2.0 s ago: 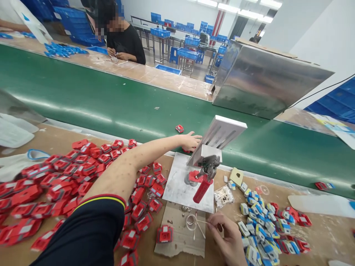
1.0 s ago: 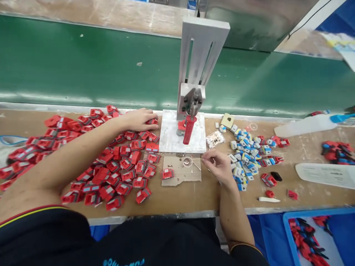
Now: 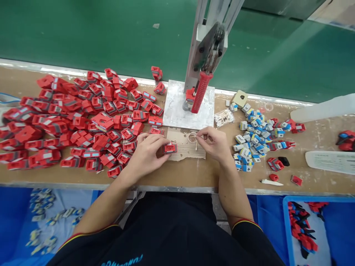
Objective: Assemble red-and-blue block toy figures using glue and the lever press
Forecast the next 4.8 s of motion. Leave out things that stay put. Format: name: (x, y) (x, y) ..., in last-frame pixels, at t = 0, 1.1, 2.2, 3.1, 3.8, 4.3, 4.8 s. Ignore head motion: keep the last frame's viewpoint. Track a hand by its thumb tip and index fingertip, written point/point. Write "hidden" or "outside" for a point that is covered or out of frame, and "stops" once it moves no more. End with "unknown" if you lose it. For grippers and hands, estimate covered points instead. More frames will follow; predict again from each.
wooden glue swab: (195, 136) (189, 142) (215, 135) stops
red toy block shell: (170, 149) (179, 139) (178, 135) (247, 123) (236, 131) (197, 148) (189, 145)
left hand: (168, 150)/(170, 145) (181, 143)/(181, 134) (182, 143)/(178, 130) unknown
right hand: (197, 135)/(197, 139) (195, 139)/(199, 141) (196, 145)/(200, 127) (242, 128)/(267, 116) (227, 138)/(251, 122) (216, 155)/(233, 131) (235, 137)/(229, 130)

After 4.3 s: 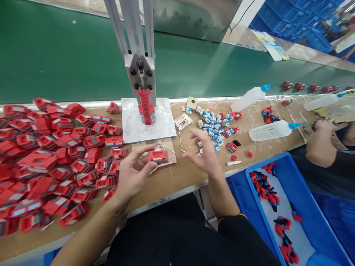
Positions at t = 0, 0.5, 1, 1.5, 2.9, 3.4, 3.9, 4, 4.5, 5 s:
red press lever handle: (146, 108) (146, 108) (146, 108) (146, 108) (146, 108) (147, 107) outside outside stops
red-and-blue block figure: (141, 109) (141, 109) (141, 109) (141, 109) (141, 109) (142, 109) (130, 117) (122, 128) (141, 158) (181, 115)
red toy block shell: (158, 156) (156, 154) (155, 155) (153, 159) (150, 161) (144, 120) (133, 126) (128, 136) (138, 168) (120, 136)
blue, white and yellow toy block: hidden hidden (174, 150) (163, 158) (157, 171) (148, 126) (135, 135) (127, 145) (131, 181) (124, 148)
left hand: (159, 162)/(155, 148) (156, 163)/(150, 149) (154, 162)/(150, 148) (155, 166)/(151, 146) (153, 182)/(149, 157) (148, 135)/(149, 123) (130, 144)/(136, 127) (121, 156)/(130, 136) (122, 206)/(141, 169) (119, 158)/(121, 132)
right hand: (179, 156)/(186, 132) (197, 136)/(190, 132) (165, 159)/(167, 150) (157, 164)/(150, 159) (159, 178)/(151, 150) (148, 144)/(140, 132) unknown

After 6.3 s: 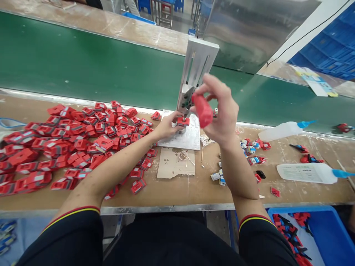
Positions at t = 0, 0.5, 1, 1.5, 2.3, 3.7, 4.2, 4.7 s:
red press lever handle: (202, 109) (195, 130) (194, 127) (186, 123) stops
wooden glue swab: (202, 154) (202, 154) (202, 154) (202, 154) (189, 156) (194, 155) (197, 152) (181, 159)
red toy block shell: (156, 116) (156, 116) (156, 116) (156, 116) (157, 114) (161, 154) (168, 153) (172, 161)
left hand: (182, 128)/(184, 118) (182, 128)/(185, 118) (182, 129)/(185, 117) (180, 129)/(184, 119) (162, 115)/(160, 110) (167, 156)/(161, 149) (172, 158)/(171, 150) (178, 167)/(179, 156)
right hand: (195, 103)/(199, 74) (193, 122)/(183, 118) (202, 125)/(200, 111) (178, 132)/(179, 131) (187, 161)/(187, 155) (198, 152)/(204, 152) (201, 150)/(207, 150) (187, 156)/(193, 158)

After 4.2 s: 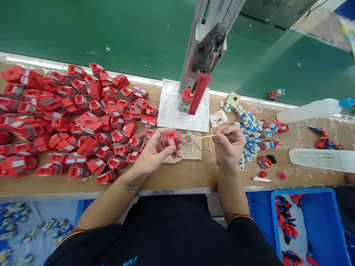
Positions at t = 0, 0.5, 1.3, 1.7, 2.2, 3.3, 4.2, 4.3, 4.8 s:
wooden glue swab: (206, 136) (187, 145) (191, 143) (197, 139) (192, 137) (184, 147) (189, 147) (190, 147) (200, 140)
red toy block shell: (172, 138) (174, 147) (171, 147) (170, 144) stops
left hand: (178, 145)/(174, 133) (185, 154)/(185, 140) (183, 153)/(183, 140) (180, 151)/(178, 140) (179, 151)/(178, 139) (180, 152)/(182, 143) (177, 150)/(180, 142) stops
right hand: (215, 135)/(221, 134) (197, 143)/(204, 144) (197, 144)/(202, 147) (202, 137)/(204, 141) (195, 137)/(194, 140) (191, 145)/(197, 147) (194, 145)/(200, 149) (195, 144)/(200, 149) (205, 139)/(209, 143)

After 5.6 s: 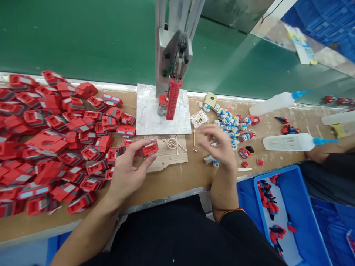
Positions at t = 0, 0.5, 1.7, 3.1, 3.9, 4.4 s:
red press lever handle: (172, 100) (172, 100) (172, 100) (172, 100) (172, 100) outside
red toy block shell: (149, 149) (155, 151) (158, 150) (166, 179) (147, 126) (161, 111)
blue, white and yellow toy block: hidden (221, 120) (163, 160) (168, 194) (147, 135) (162, 120)
left hand: (154, 154)/(152, 141) (160, 157)/(159, 145) (164, 166)/(162, 147) (170, 208)/(163, 170) (152, 146)/(151, 125) (163, 129)/(168, 112)
right hand: (199, 140)/(198, 134) (215, 124)/(211, 120) (159, 164)/(170, 158) (163, 213)/(167, 173) (176, 141)/(168, 120) unknown

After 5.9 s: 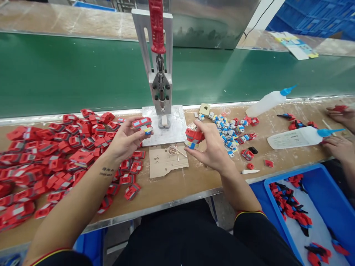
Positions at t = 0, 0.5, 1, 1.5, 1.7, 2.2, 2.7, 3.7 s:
red press lever handle: (157, 25) (157, 25) (157, 25) outside (173, 72) (174, 121) (175, 117) (167, 121)
red toy block shell: (194, 135) (189, 95) (181, 97) stops
blue, white and yellow toy block: (191, 144) (193, 94) (184, 93) stops
red toy block shell: (141, 123) (153, 119) (163, 116) stops
blue, white and yellow toy block: (147, 132) (158, 125) (165, 123) stops
left hand: (146, 131)/(141, 118) (158, 127)/(152, 113) (164, 124)/(163, 111) (165, 123)/(166, 111) stops
right hand: (184, 147)/(189, 122) (187, 92)/(191, 93) (200, 63)/(193, 60) (134, 19)/outside (144, 75)/(135, 50) (164, 111)/(156, 114) (164, 108)/(153, 113) (154, 136)/(159, 133)

